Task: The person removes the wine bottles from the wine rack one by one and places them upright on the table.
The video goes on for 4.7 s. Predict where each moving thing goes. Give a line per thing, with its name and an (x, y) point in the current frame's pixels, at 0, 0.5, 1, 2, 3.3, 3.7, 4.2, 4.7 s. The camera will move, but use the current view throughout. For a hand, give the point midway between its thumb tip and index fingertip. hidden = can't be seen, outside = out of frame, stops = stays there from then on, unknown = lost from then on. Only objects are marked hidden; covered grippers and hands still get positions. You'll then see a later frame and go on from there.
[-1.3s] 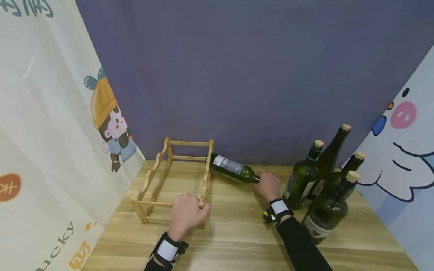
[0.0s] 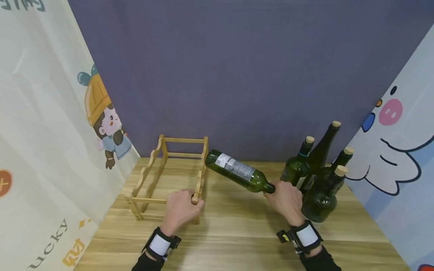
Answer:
green wine bottle with labels: (239, 172) (241, 174) (242, 178) (248, 199) (253, 190) (251, 190) (254, 194) (258, 191)
left hand: (196, 205) (201, 195) (208, 186) (230, 199) (243, 207) (254, 206) (256, 208) (250, 203)
right hand: (272, 195) (275, 197) (279, 201) (278, 214) (288, 165) (265, 170) (249, 185) (252, 182)

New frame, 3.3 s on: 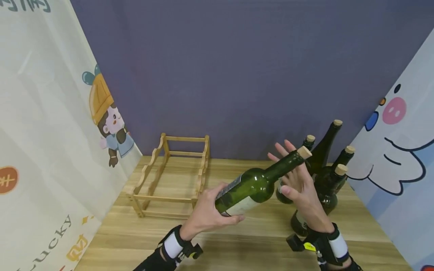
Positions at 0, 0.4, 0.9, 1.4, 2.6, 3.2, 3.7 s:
green wine bottle with labels: (252, 188) (250, 188) (253, 192) (257, 189) (279, 182) (280, 189) (281, 189)
left hand: (243, 205) (253, 204) (255, 206) (249, 201) (198, 203) stops
right hand: (286, 163) (263, 167) (248, 182) (251, 180) (275, 167) (279, 172) (279, 173)

